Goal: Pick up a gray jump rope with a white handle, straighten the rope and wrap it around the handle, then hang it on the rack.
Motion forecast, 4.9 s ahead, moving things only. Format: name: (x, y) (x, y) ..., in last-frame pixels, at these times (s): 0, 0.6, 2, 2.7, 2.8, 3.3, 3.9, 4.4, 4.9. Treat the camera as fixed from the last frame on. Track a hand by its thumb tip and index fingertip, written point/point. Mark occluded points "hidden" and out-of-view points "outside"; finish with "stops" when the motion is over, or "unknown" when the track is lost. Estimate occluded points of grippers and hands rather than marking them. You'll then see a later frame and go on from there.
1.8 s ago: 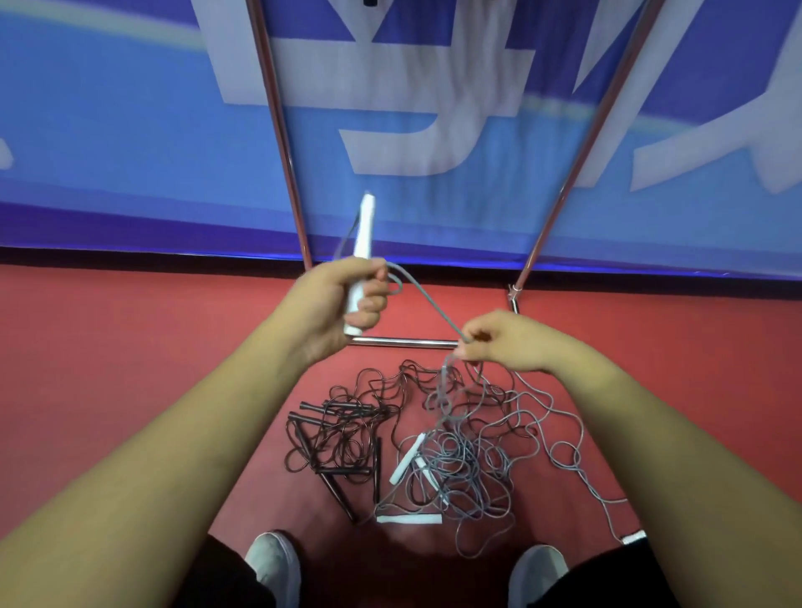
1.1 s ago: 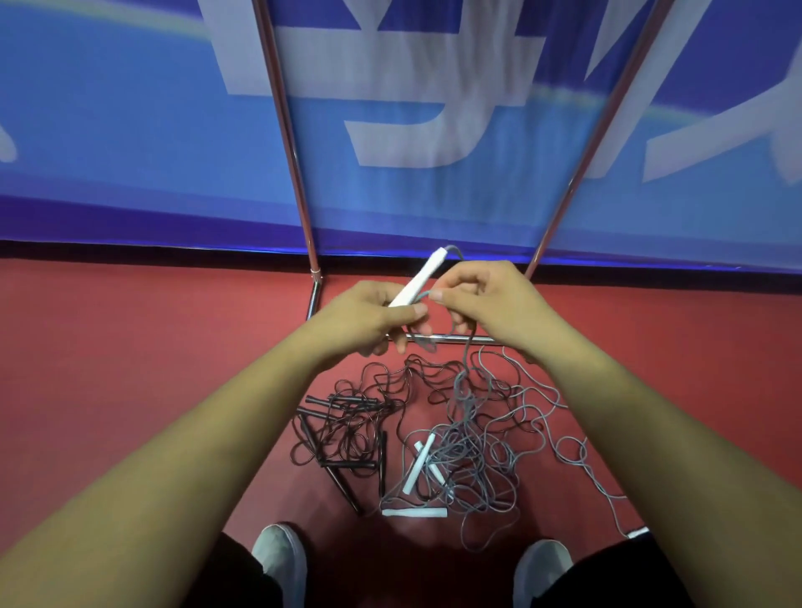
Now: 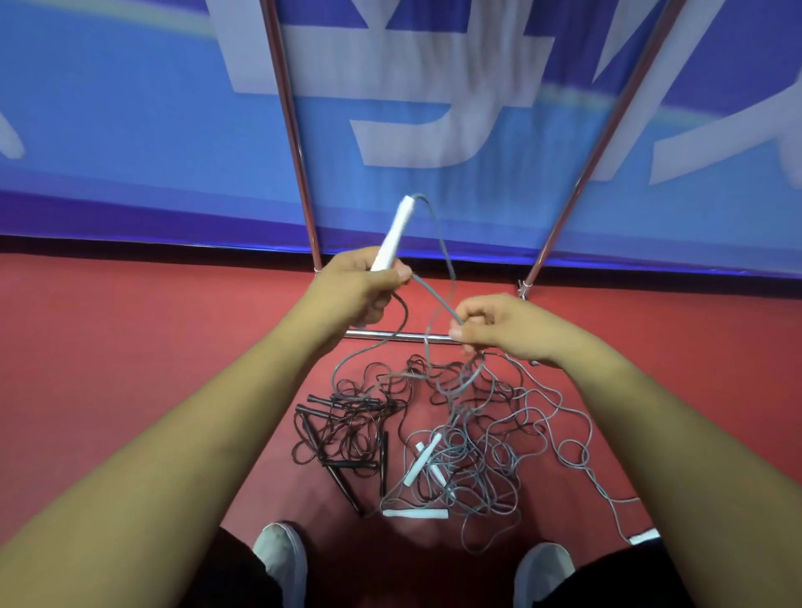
gray jump rope with white handles: (388, 251) (409, 277) (337, 240) (373, 250) (350, 242) (416, 282) (335, 230) (416, 286) (317, 237)
left hand: (403, 274)/(396, 277) (421, 298)/(432, 293) (357, 249)/(358, 259) (396, 261)/(387, 269) (373, 245)/(368, 251) (430, 304)/(430, 312) (359, 233)/(363, 245) (432, 303)/(423, 315) (335, 251)/(342, 256)
right hand: (450, 339)/(460, 343) (439, 287)/(425, 294) (502, 316)/(511, 328) (472, 336)/(481, 345) (490, 335)/(505, 347) (441, 313)/(446, 317) (490, 320)/(499, 327) (437, 304)/(447, 313) (488, 310)/(493, 322)

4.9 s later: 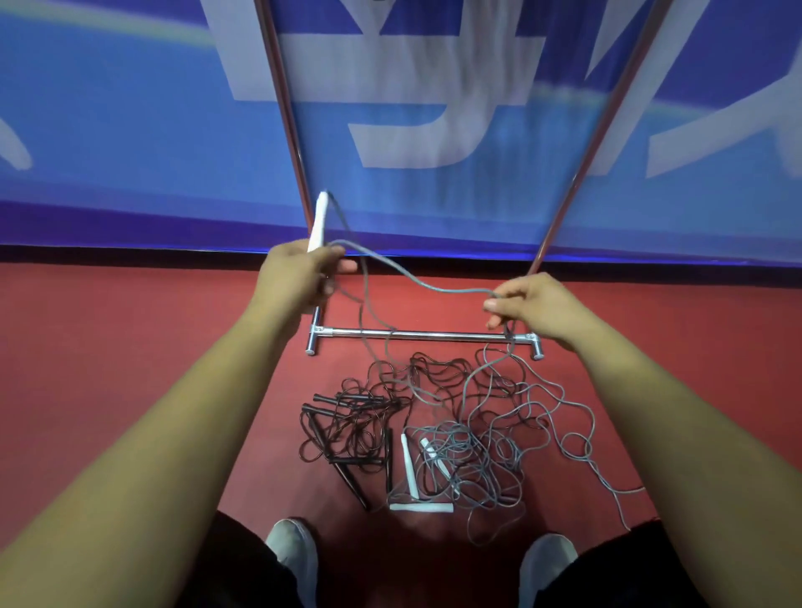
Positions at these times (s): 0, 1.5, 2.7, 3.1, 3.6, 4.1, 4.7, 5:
gray jump rope with white handles: (317, 239) (407, 278) (346, 226) (319, 233) (412, 288) (379, 259) (423, 316) (426, 328)
left hand: (335, 253)/(342, 258) (423, 292)/(424, 296) (370, 234)/(358, 246) (336, 240)/(340, 234) (424, 307)/(410, 317) (390, 268)/(397, 263) (438, 319)/(448, 320) (437, 335)/(451, 335)
right hand: (486, 306)/(490, 318) (431, 298)/(434, 295) (468, 331)/(481, 337) (489, 343)/(486, 337) (443, 326)/(446, 321) (461, 310)/(461, 297) (464, 276)/(465, 241) (471, 292)/(469, 285)

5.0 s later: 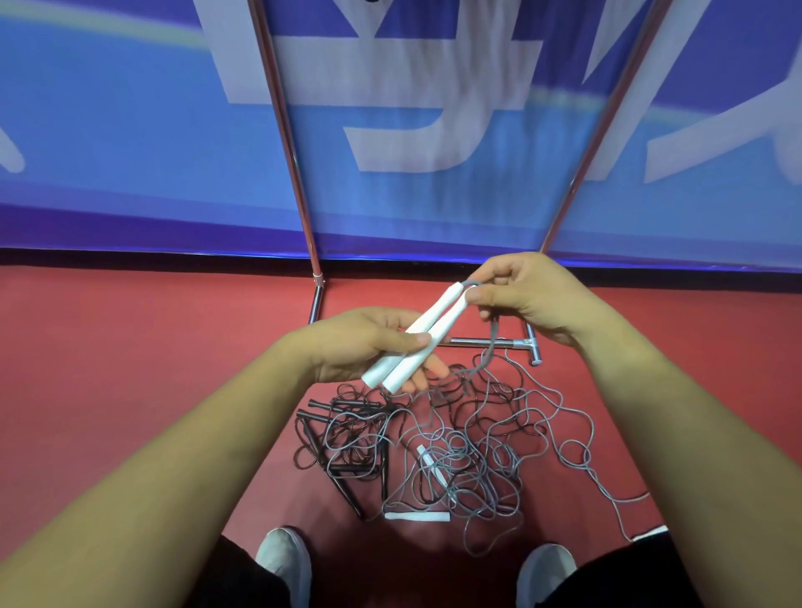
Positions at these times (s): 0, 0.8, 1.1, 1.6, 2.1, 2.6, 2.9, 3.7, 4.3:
gray jump rope with white handles: (419, 336) (438, 322) (425, 286) (341, 229) (329, 234) (336, 240) (333, 237) (369, 274) (422, 323)
left hand: (430, 343)/(445, 344) (445, 347)/(458, 350) (434, 320)/(436, 314) (365, 238)/(370, 236) (345, 226)/(371, 223) (347, 231)/(369, 230) (351, 228)/(363, 236) (379, 298)/(371, 298) (430, 335)/(409, 351)
right hand: (465, 300)/(463, 292) (468, 275)/(481, 271) (478, 262)/(476, 271) (428, 296)/(416, 297) (398, 303)/(396, 298) (389, 318)/(392, 320) (387, 324)/(387, 316) (437, 321)/(454, 320) (487, 312)/(502, 312)

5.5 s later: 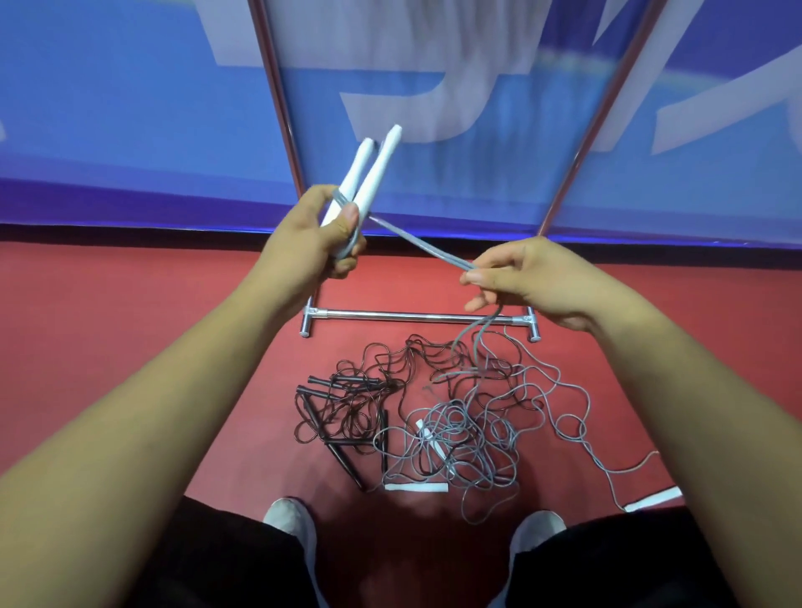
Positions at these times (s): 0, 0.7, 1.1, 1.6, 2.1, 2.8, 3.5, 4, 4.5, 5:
gray jump rope with white handles: (355, 201) (408, 306) (461, 325) (399, 211) (365, 213) (425, 310) (444, 293) (404, 236) (400, 259) (424, 319)
left hand: (357, 206)/(356, 207) (400, 324)/(391, 312) (452, 346)/(451, 337) (390, 209)/(398, 214) (358, 215)/(360, 224) (433, 328)/(423, 317) (442, 315)/(461, 264) (396, 238)/(399, 243) (395, 266)/(392, 269) (441, 347)/(416, 322)
right hand: (467, 281)/(467, 286) (449, 269)/(451, 271) (466, 255)/(471, 255) (452, 258)/(457, 265) (478, 264)/(486, 272) (461, 248)/(466, 255) (484, 256)/(484, 257) (481, 273)/(484, 274) (473, 308)/(478, 311) (460, 287)/(456, 293)

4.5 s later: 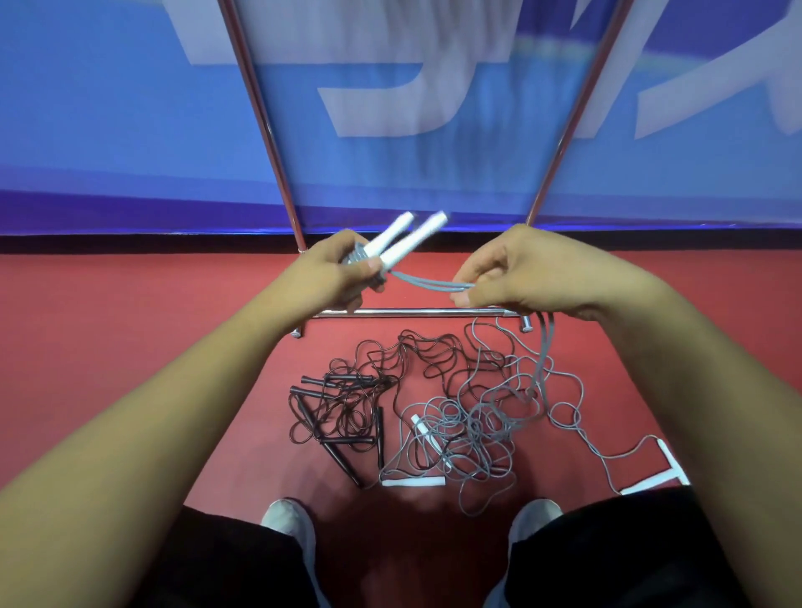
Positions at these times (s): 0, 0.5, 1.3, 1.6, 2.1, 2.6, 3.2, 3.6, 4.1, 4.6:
gray jump rope with white handles: (378, 255) (405, 314) (381, 242) (376, 240) (392, 291) (402, 316) (378, 248) (347, 225) (362, 244) (400, 309)
left hand: (375, 262)/(372, 265) (423, 342)/(399, 317) (374, 242)/(399, 219) (370, 236)/(383, 239) (396, 301)/(398, 296) (426, 341)/(401, 322) (372, 249)/(385, 249) (343, 214)/(363, 214) (380, 251)/(374, 250) (420, 334)/(416, 299)
right hand: (454, 301)/(459, 303) (440, 280)/(436, 286) (452, 245)/(454, 264) (451, 269)/(453, 269) (422, 301)/(422, 310) (420, 292)/(430, 288) (451, 248)/(450, 259) (438, 262)/(433, 267) (431, 279)/(438, 290) (429, 264)/(435, 279)

